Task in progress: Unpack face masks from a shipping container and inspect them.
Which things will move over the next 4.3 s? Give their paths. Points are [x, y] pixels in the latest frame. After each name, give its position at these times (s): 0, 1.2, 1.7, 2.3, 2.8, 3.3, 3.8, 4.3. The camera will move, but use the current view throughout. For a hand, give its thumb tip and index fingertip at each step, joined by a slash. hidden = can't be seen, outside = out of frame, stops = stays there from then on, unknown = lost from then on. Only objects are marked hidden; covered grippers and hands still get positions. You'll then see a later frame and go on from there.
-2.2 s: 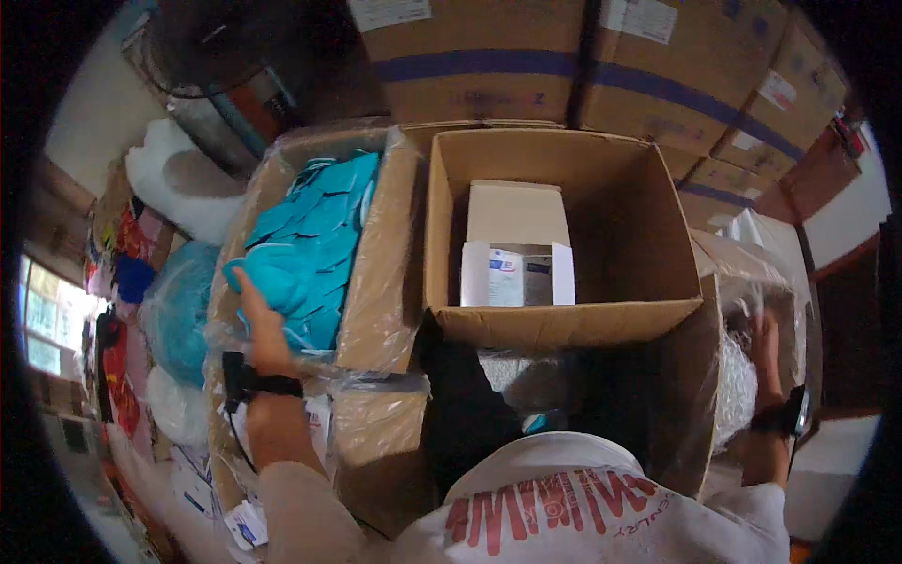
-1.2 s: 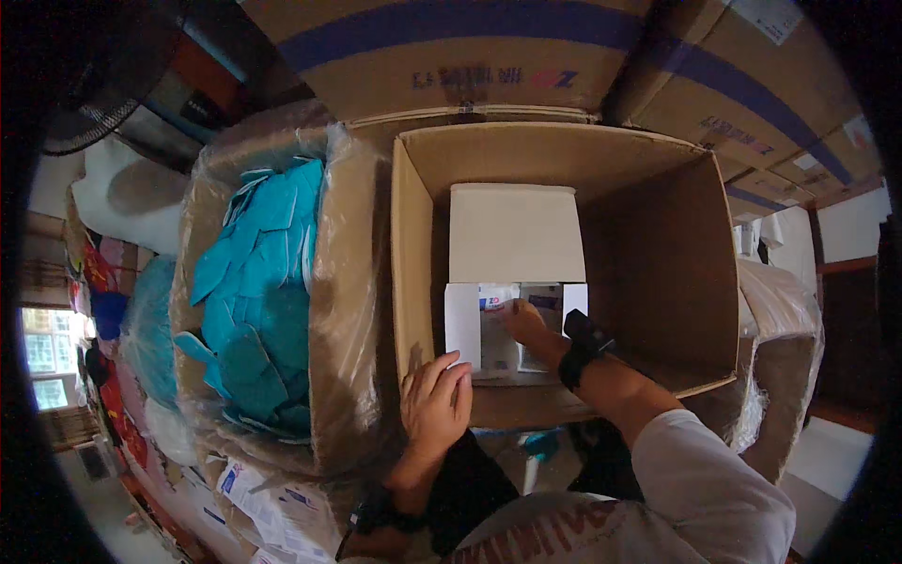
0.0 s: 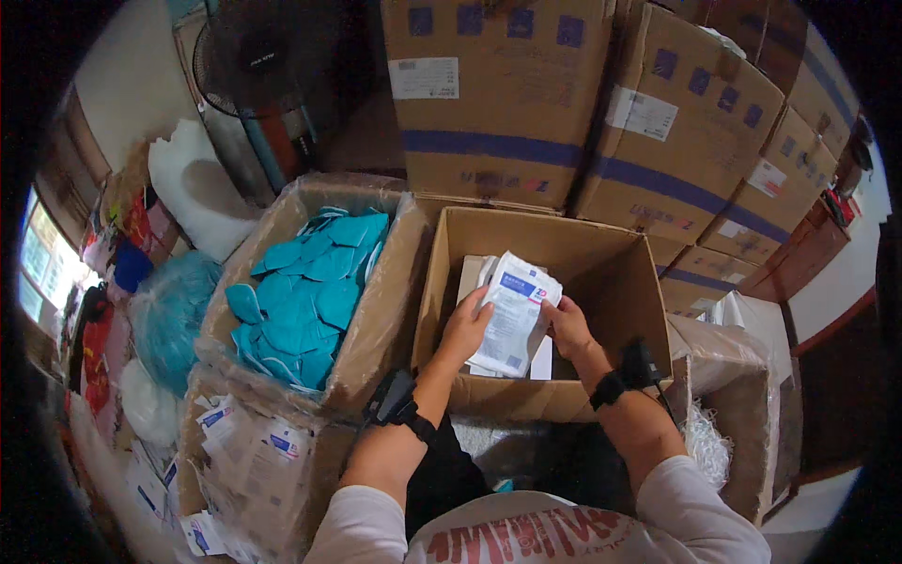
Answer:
white and blue mask packets: [512, 313] [512, 320] [497, 344] [486, 427] [490, 411] [493, 397] [482, 405] [470, 414]
teal face mask: hidden hidden hidden hidden [494, 391] [509, 365] [643, 296] [555, 434]
white elastic mask straps: hidden hidden hidden hidden hidden hidden [606, 258] [541, 469]
left hand: [491, 304]/[485, 290] [486, 298]/[482, 278] [514, 314]/[512, 303] [495, 368]/[495, 373] [455, 329]/[454, 329] [433, 345]/[436, 342] [407, 364]/[410, 350] [421, 384]/[430, 378]
right hand: [544, 299]/[540, 296] [532, 320]/[529, 323] [541, 318]/[543, 294] [522, 427]/[524, 417] [541, 471]/[554, 458] [555, 385]/[549, 368] [706, 276]/[689, 262] [504, 394]/[491, 381]

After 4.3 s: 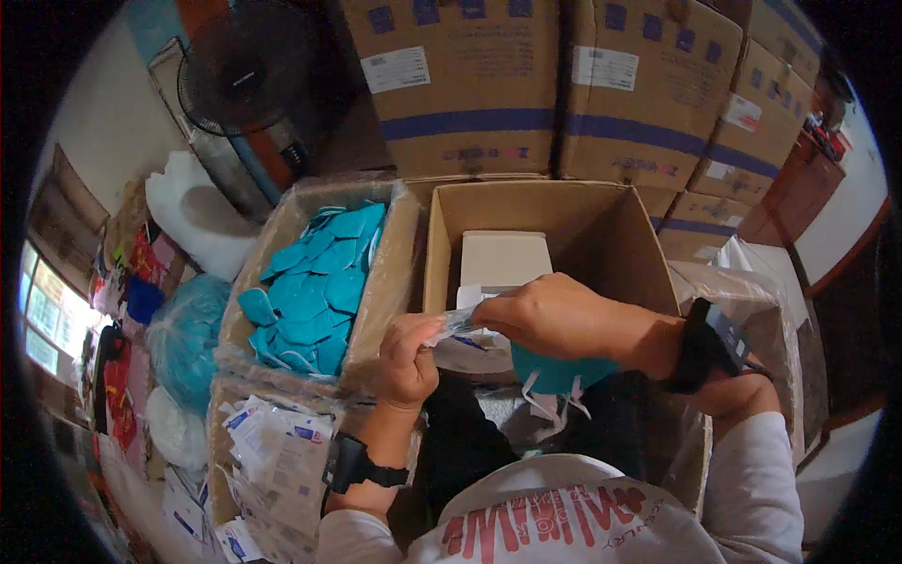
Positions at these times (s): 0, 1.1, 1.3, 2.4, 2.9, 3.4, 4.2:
white and blue mask packets: [468, 343] [255, 439] [276, 440] stops
teal face mask: [561, 367] [546, 231] [525, 249] [505, 309] [528, 307] [516, 309] [530, 359]
teal face mask: hidden [607, 318] [583, 347] [595, 420] [580, 360] [528, 337] [536, 371]
white elastic mask straps: [552, 405] [536, 276] [589, 294] [569, 374] [545, 369] [514, 362] hidden
left hand: [426, 335]/[432, 325] [285, 471]/[271, 460] [269, 470]/[254, 462] [494, 320]/[490, 310] [509, 314]/[518, 306] [483, 313]/[493, 301] [517, 353]/[517, 336]
right hand: [504, 330]/[490, 321] [585, 242]/[583, 264] [563, 270]/[567, 281] [565, 364]/[557, 363] [567, 313]/[558, 293] [559, 321]/[552, 314] [538, 330]/[532, 296]

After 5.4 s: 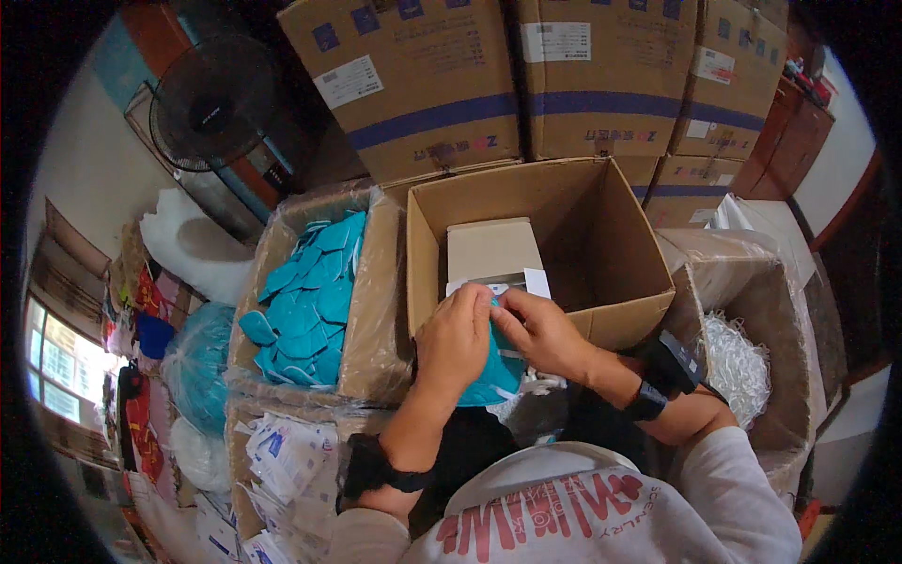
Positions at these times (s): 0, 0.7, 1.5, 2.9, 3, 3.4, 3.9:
teal face mask: [490, 367] [403, 339] [481, 436] [455, 365] [454, 356] [405, 314] [350, 325]
teal face mask: [493, 378] [407, 350] [486, 443] [446, 371] [445, 365] [400, 325] [346, 335]
white elastic mask straps: hidden [487, 321] [485, 386] [500, 382] [502, 376] [463, 352] [432, 352]
left hand: [487, 297]/[482, 291] [377, 270]/[386, 279] [500, 398]/[515, 387] [405, 266]/[425, 296] [401, 254]/[421, 282] [348, 235]/[363, 259] [290, 263]/[307, 272]
right hand: [496, 317]/[501, 319] [557, 320]/[554, 335] [503, 372]/[510, 368] [540, 274]/[525, 303] [511, 288]/[492, 319] [500, 353]/[473, 378] [496, 355]/[493, 367]

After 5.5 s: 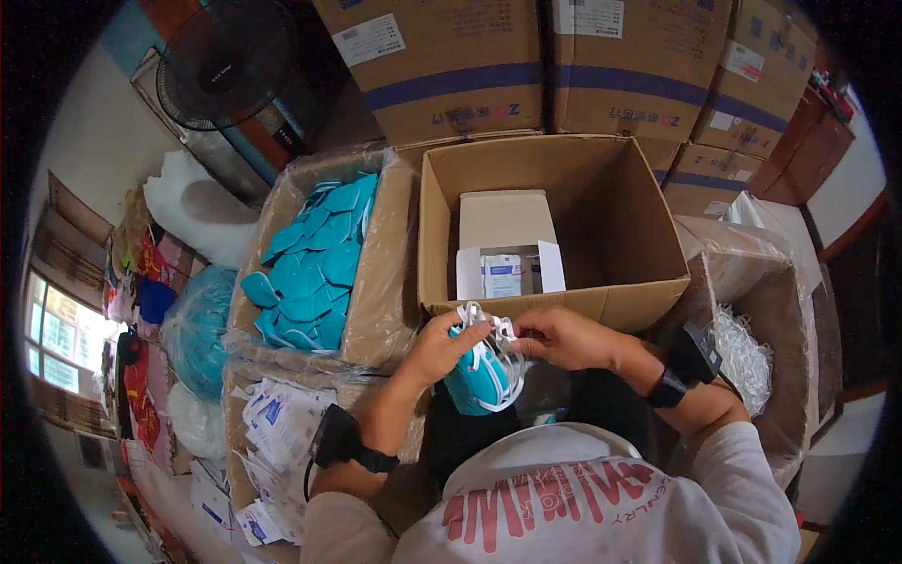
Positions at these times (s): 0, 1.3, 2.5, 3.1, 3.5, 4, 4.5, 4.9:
teal face mask: [479, 376] [477, 367] [509, 383] [505, 439] [470, 427] [431, 413] [448, 417] [441, 385]
teal face mask: [472, 384] [471, 374] [504, 390] [470, 404] [449, 411] [427, 418] [444, 423] [437, 392]
white elastic mask straps: [496, 345] [512, 350] [510, 342] [521, 422] [516, 458] [449, 376] [475, 381] [502, 365]
left hand: [487, 327]/[491, 325] [478, 319]/[479, 311] [520, 343]/[521, 343] [524, 436]/[523, 437] [521, 466]/[521, 462] [451, 373]/[450, 362] [474, 368]/[477, 375] [450, 329]/[453, 337]
right hand: [516, 348]/[518, 343] [532, 326]/[533, 316] [534, 336]/[531, 332] [549, 428]/[558, 436] [670, 392]/[681, 400] [560, 382]/[556, 386] [513, 328]/[499, 325] [541, 345]/[534, 343]

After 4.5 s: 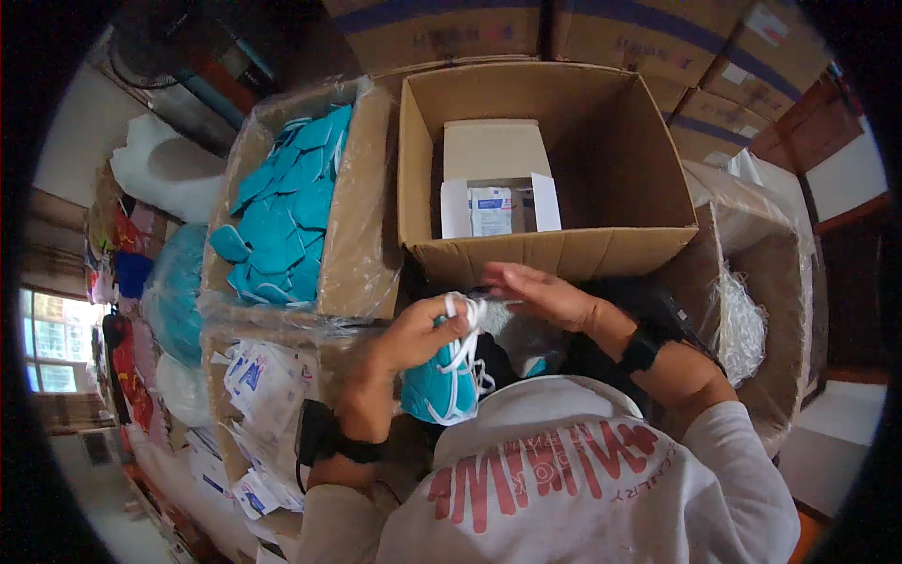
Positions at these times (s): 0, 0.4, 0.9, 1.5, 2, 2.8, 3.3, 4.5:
teal face mask: [438, 378] [427, 341] [435, 323] [413, 230] [438, 254] [403, 198] [277, 224] [275, 236]
teal face mask: [434, 385] [425, 352] [440, 337] [407, 240] [432, 265] [398, 205] [277, 226] hidden
white elastic mask straps: [468, 336] [500, 318] [497, 333] [449, 263] [495, 316] [432, 476] hidden hidden
white and blue mask packets: [490, 211] [490, 211] [490, 211] [490, 211] [490, 211] [490, 211] [490, 211] [497, 235]
left hand: [467, 321]/[470, 327] [438, 278]/[442, 286] [452, 247]/[443, 260] [358, 167]/[382, 189] [356, 191]/[389, 198] [345, 184]/[379, 169] [219, 234]/[245, 236] [429, 224]/[428, 215]
right hand: [510, 273]/[492, 268] [545, 296]/[535, 291] [510, 300]/[511, 311] [493, 534]/[486, 518] [481, 230]/[436, 246] [408, 491]/[424, 465] [789, 248]/[788, 256] [490, 212]/[489, 206]

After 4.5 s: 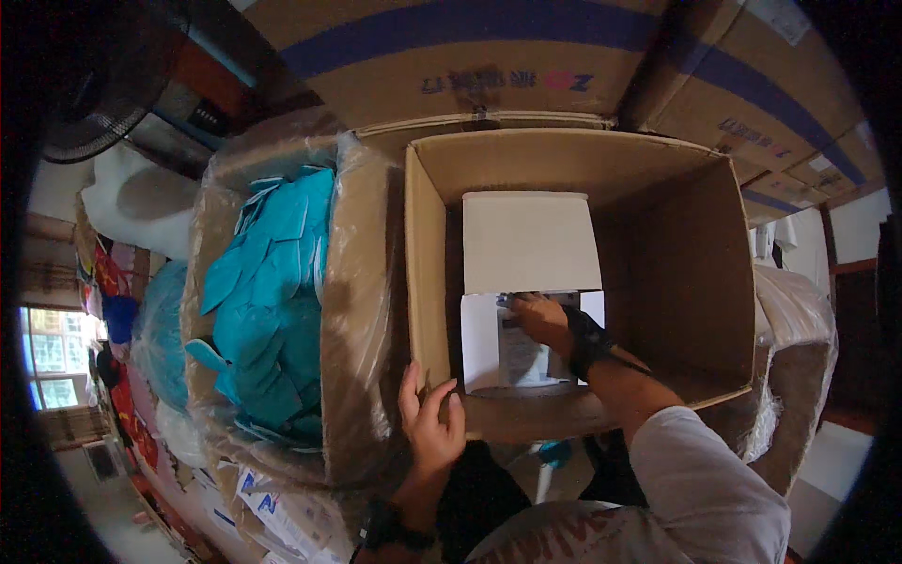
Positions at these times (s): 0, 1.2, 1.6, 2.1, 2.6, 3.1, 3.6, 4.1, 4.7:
white and blue mask packets: [524, 345] outside outside outside [466, 535] outside outside outside [286, 481]
teal face mask: hidden hidden hidden [503, 534] [681, 489] outside outside outside [615, 400]
left hand: [453, 398]/[452, 385] [565, 548]/[554, 532] [508, 516]/[502, 504] [430, 508]/[428, 495] [365, 532]/[368, 512] outside outside outside/[456, 551] [283, 505]/[259, 501]
right hand: [518, 319]/[517, 307] [589, 548]/[599, 518] outside outside/[567, 555] [714, 502]/[721, 483] outside outside outside/[501, 551] [671, 422]/[662, 411]

